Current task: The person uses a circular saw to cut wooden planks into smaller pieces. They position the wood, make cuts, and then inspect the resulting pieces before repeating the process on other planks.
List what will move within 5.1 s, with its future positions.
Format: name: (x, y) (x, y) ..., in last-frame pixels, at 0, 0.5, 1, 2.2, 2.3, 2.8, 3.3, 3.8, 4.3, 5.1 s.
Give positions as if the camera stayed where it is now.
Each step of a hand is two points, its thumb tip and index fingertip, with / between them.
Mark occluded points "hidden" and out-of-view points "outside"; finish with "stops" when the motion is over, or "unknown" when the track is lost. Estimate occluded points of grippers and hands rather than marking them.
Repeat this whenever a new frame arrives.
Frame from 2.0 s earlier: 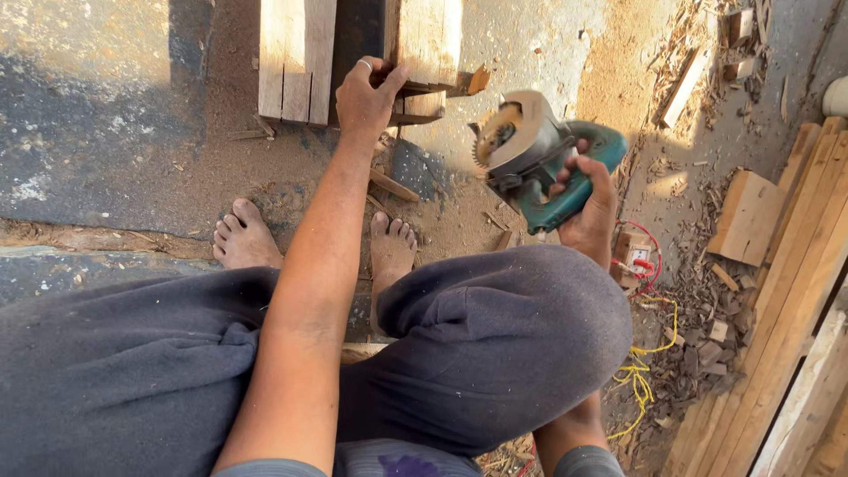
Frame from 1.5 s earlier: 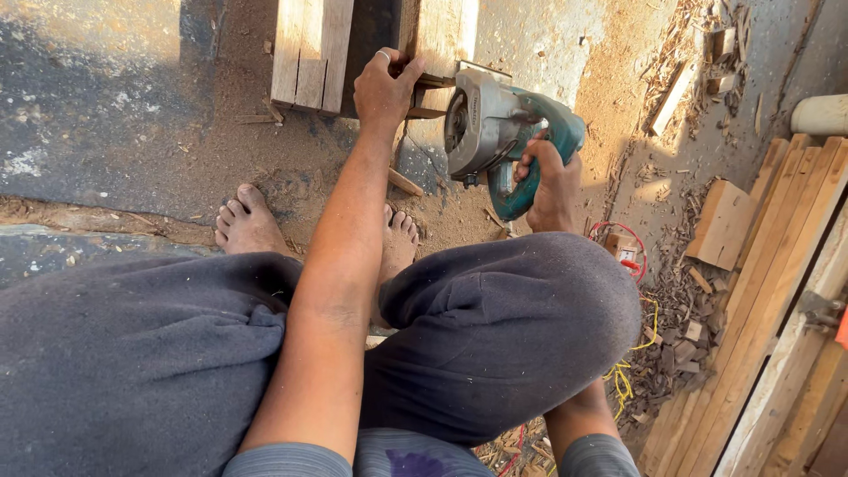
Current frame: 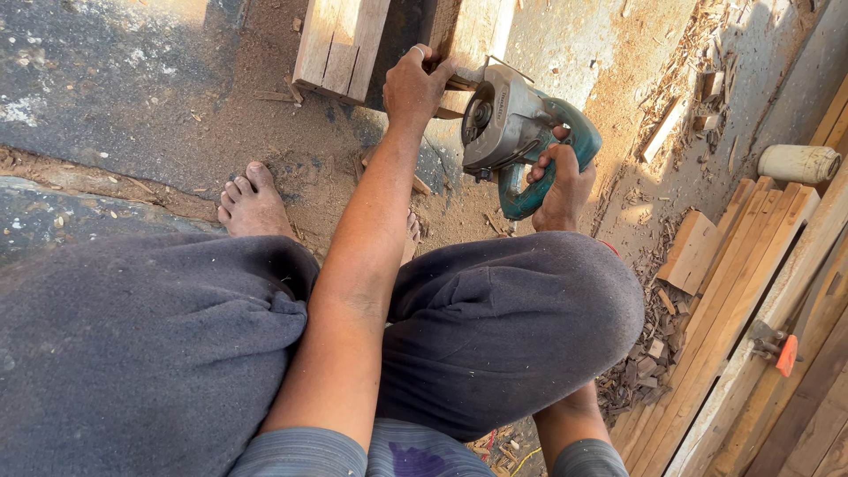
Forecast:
teal and silver circular saw: (525, 136) (520, 132) (522, 121) (526, 114) (526, 112) (529, 99) (536, 87) (538, 80) (536, 105) (519, 121)
thick wooden plank: (474, 33) (479, 22) (484, 8) (487, 9) (486, 9) outside outside outside (489, 3) (496, 19)
left hand: (458, 59)/(436, 54) (458, 57)/(439, 54) (464, 55)/(446, 55) (466, 51)/(450, 51) (466, 50)/(448, 50) (469, 53)/(451, 53) (469, 55)/(451, 53) (471, 55)/(451, 53) (467, 53)/(453, 56) (477, 41)/(462, 40)
right hand: (554, 148)/(559, 131) (551, 148)/(555, 133) (554, 140)/(558, 132) (557, 136)/(563, 123) (557, 134)/(564, 121) (566, 121)/(569, 111) (570, 109)/(574, 97) (573, 100)/(575, 80) (566, 125)/(569, 109) (569, 130)/(556, 134)

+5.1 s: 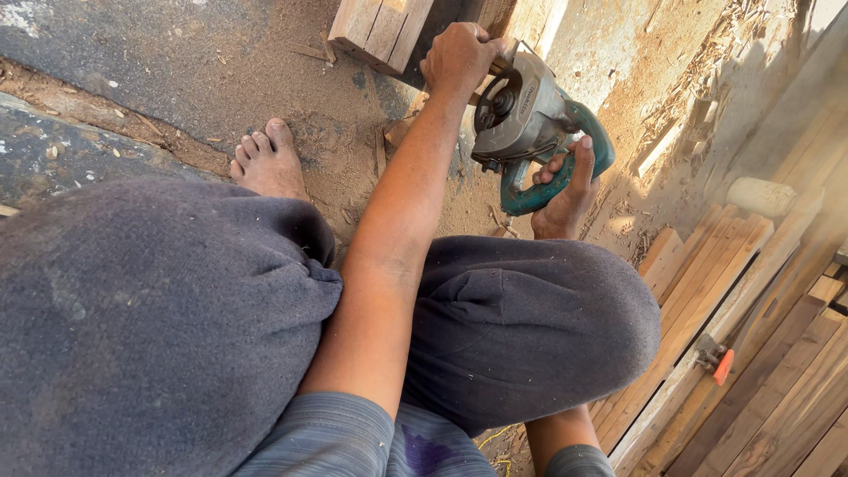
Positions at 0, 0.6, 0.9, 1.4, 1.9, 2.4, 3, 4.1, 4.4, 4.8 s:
teal and silver circular saw: (537, 127) (536, 119) (537, 109) (545, 98) (548, 91) (549, 87) (554, 79) (556, 77) (547, 119) (550, 165)
thick wooden plank: (525, 21) (528, 22) (530, 11) (533, 1) outside outside outside outside (531, 12) (531, 12)
left hand: (504, 40)/(488, 36) (505, 37)/(489, 33) (509, 39)/(492, 38) (509, 42)/(496, 43) (510, 42)/(497, 44) (510, 43)/(497, 48) (510, 42)/(495, 46) (506, 29)/(491, 53) outside outside/(439, 9)
right hand: (586, 143)/(570, 145) (582, 140)/(569, 137) (585, 133)/(571, 137) (594, 119)/(579, 126) (601, 109)/(586, 116) (604, 104)/(588, 112) (609, 94)/(592, 101) (606, 93)/(593, 91) (594, 134)/(582, 129) (582, 185)/(575, 178)

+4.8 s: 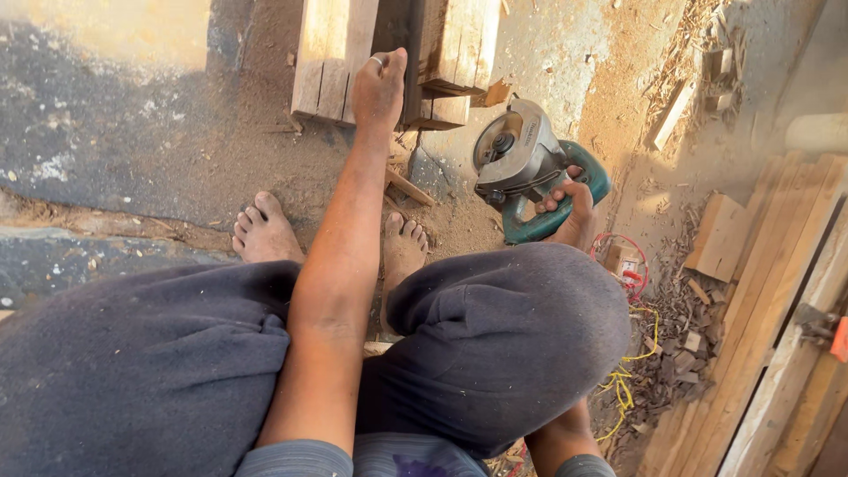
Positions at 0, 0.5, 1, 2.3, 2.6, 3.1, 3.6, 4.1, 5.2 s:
teal and silver circular saw: (534, 168) (525, 153) (516, 137) (509, 110) (509, 105) (511, 97) (512, 99) (510, 106) (515, 91)
thick wooden plank: (460, 42) (457, 55) (456, 66) (465, 56) (462, 55) (463, 62) (466, 64) stops
left hand: (403, 46)/(396, 56) (435, 74)/(416, 72) (444, 71)/(426, 65) (458, 64)/(446, 63) (458, 62)/(446, 62) (461, 62)/(448, 69) stops
right hand: (570, 181)/(564, 175) (556, 156)/(553, 148) (553, 139)/(553, 133) (562, 115)/(561, 109) (565, 109)/(562, 100) (569, 102)/(568, 92) (569, 109)/(569, 99) (567, 118)/(569, 110) (575, 98)/(574, 83)

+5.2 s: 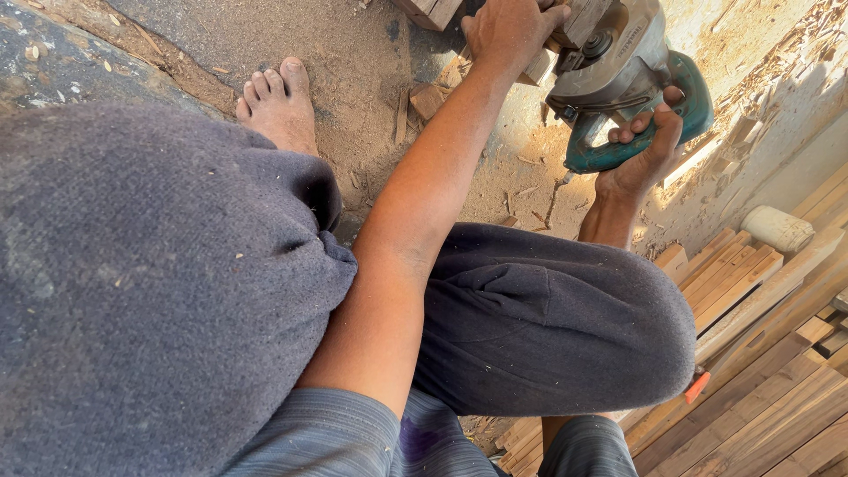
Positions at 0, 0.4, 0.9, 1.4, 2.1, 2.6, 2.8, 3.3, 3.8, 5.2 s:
teal and silver circular saw: (623, 76) (626, 73) (612, 96) (590, 166) (583, 163) (600, 169) stops
thick wooden plank: (583, 13) (584, 12) (588, 5) (570, 2) outside outside outside outside outside (556, 34)
left hand: (570, 11)/(552, 9) (571, 12)/(551, 13) (560, 9)/outside outside (549, 18)/outside (503, 31)/outside (484, 65)/(433, 9) (471, 34)/outside (504, 100)/(466, 46) (473, 79)/(451, 44)
right hand: (665, 111)/(668, 94) (666, 110)/(671, 93) (644, 134)/(649, 116) (596, 196)/(590, 187) (607, 186)/(591, 184) (611, 218)/(597, 214) (537, 148)/(522, 137) (514, 40)/(529, 16) (507, 72)/(543, 56) (470, 127)/(509, 91)

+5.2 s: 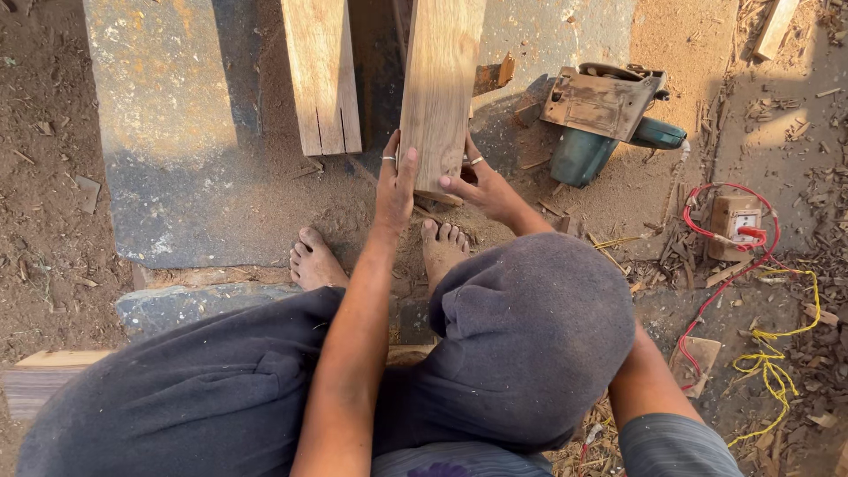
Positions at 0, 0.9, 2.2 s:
thick wooden plank: (441, 73) (429, 24) (434, 83)
wooden marking gauge: (440, 199) (440, 199) (497, 230)
left hand: (410, 150)/(399, 133) (398, 127)/(382, 116) (427, 123)/(398, 106)
right hand: (440, 179)/(466, 125) (488, 137)/(482, 136) (517, 228)/(504, 220)

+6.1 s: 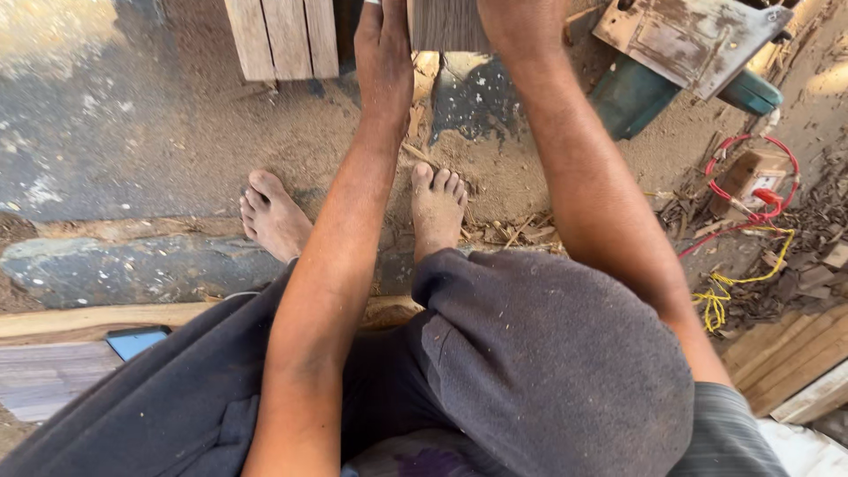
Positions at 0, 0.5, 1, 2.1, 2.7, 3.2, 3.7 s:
teal and silver circular saw: (682, 56) (682, 56) (682, 56) (650, 54) (605, 50) (583, 38) hidden
thick wooden plank: (445, 24) (445, 13) outside outside outside outside outside

